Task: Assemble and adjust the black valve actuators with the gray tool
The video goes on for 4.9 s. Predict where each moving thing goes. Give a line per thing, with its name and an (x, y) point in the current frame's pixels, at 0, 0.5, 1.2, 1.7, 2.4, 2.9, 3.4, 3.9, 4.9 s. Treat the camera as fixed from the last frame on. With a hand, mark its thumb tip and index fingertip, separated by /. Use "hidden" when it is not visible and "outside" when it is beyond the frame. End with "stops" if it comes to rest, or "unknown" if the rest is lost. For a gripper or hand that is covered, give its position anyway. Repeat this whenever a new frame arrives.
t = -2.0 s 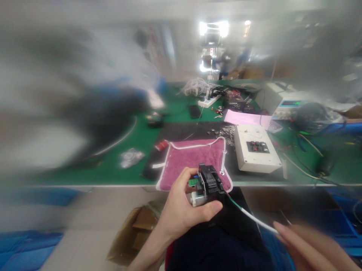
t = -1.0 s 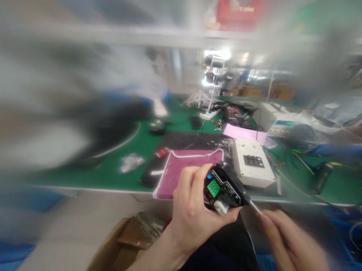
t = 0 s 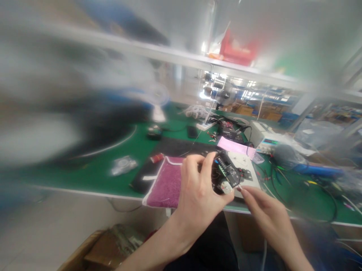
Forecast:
black valve actuator: (225, 174) (225, 175) (225, 176) (224, 178) (222, 184) (222, 187) (215, 186) (208, 180) (186, 179)
white cable: (265, 250) (261, 243) (258, 241) (253, 237) (243, 233) (251, 239) (247, 239) (239, 234) (216, 227)
left hand: (224, 184)/(216, 155) (225, 183)/(215, 155) (227, 185)/(216, 155) (229, 189)/(215, 157) (229, 193)/(212, 161) (227, 197)/(210, 163) (222, 196)/(205, 162) (215, 189)/(199, 161) (177, 178)/(180, 177)
right hand: (243, 193)/(238, 191) (240, 189)/(233, 189) (241, 186)/(234, 180) (242, 184)/(236, 184) (242, 195)/(236, 185) (238, 194)/(234, 186) (236, 194)/(229, 184) (226, 187)/(220, 180) (198, 181)/(195, 181)

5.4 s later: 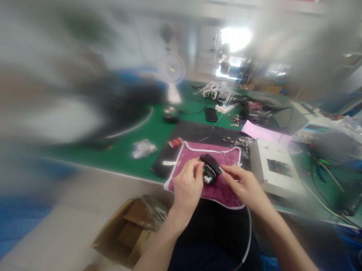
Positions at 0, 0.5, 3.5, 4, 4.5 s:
black valve actuator: (210, 169) (208, 167) (203, 158) (203, 162) (203, 162)
white cable: (250, 226) (245, 188) (220, 192) (213, 193) (210, 192)
left hand: (201, 166)/(202, 165) (214, 176)/(198, 155) (208, 171)/(199, 146) (203, 175)/(201, 148) (205, 174)/(202, 149)
right hand: (224, 174)/(219, 169) (256, 207)/(252, 195) unknown

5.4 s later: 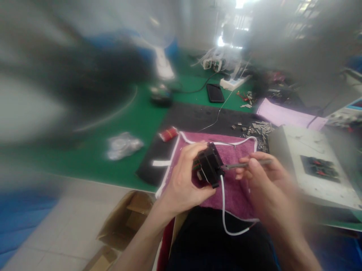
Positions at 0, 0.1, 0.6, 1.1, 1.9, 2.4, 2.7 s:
flat gray wrench: (247, 165) (250, 173) (248, 167) (250, 176) (250, 183) (247, 197) (246, 191)
right hand: (251, 165)/(252, 159) (249, 175)/(255, 165) (252, 167)/(252, 162) (242, 175)/(247, 168) (241, 180)/(248, 172) (237, 197)/(244, 194) (236, 192)/(243, 187)

